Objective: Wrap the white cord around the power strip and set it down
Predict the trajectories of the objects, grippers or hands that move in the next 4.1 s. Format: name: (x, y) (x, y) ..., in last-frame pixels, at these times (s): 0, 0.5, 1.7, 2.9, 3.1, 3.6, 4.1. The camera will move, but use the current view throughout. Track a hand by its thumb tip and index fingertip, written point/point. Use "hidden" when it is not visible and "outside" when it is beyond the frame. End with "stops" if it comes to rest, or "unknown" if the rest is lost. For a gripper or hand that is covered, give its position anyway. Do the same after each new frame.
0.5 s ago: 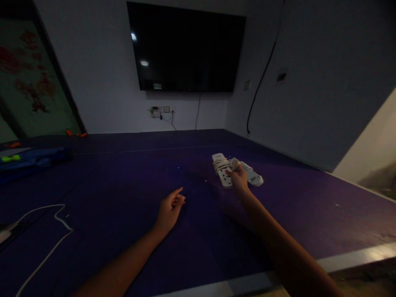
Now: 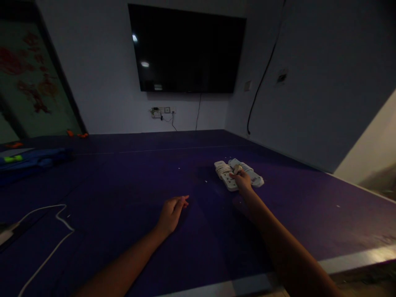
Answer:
left hand: (184, 197)/(190, 201) (185, 198)/(191, 199) (188, 201)/(192, 200) (189, 204)/(194, 201) stops

